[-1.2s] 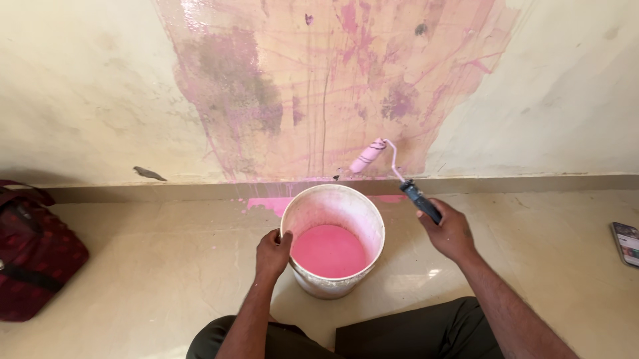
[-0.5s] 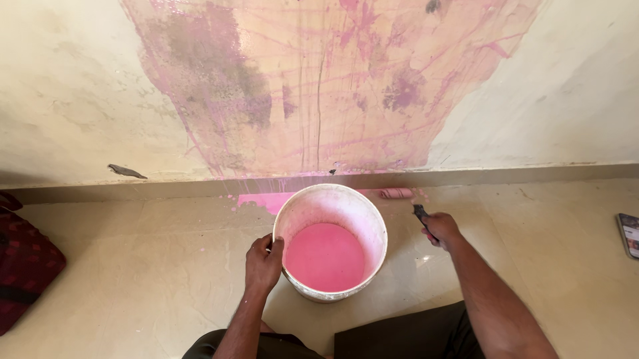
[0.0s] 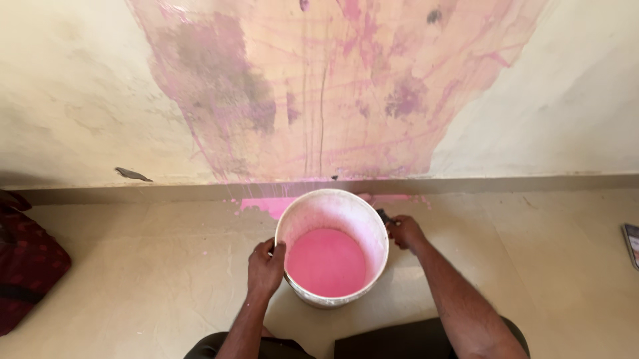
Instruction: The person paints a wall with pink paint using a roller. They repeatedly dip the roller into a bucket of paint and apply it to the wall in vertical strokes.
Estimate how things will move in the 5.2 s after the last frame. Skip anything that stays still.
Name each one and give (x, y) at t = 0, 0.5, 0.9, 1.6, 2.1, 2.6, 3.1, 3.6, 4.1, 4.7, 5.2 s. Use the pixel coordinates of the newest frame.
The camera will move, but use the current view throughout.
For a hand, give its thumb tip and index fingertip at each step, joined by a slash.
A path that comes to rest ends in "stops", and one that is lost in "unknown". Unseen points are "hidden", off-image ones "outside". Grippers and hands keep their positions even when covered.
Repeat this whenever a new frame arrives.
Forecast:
small paint roller with black handle: (377, 208) (385, 196) (391, 167) outside (396, 119) (397, 144) (392, 141) (413, 56) outside (415, 143) (398, 149)
left hand: (281, 242)/(279, 241) (284, 236)/(285, 240) (290, 232)/(290, 235) (291, 231)/(291, 233) (287, 232)/(285, 231) (281, 236)/(278, 235) (281, 235)/(279, 233) (284, 234)/(281, 232) (284, 231)/(282, 229) (282, 235)/(279, 231) (283, 236)/(281, 235)
right hand: (378, 222)/(380, 223) (395, 224)/(397, 216) (397, 200)/(397, 192) (403, 56)/(425, 22) (404, 166)/(417, 149) (404, 187)/(422, 182) (394, 183)/(401, 193) (415, 107)/(408, 124) (443, 17)/(443, 27) (422, 181)/(416, 194) (427, 187)/(429, 184)

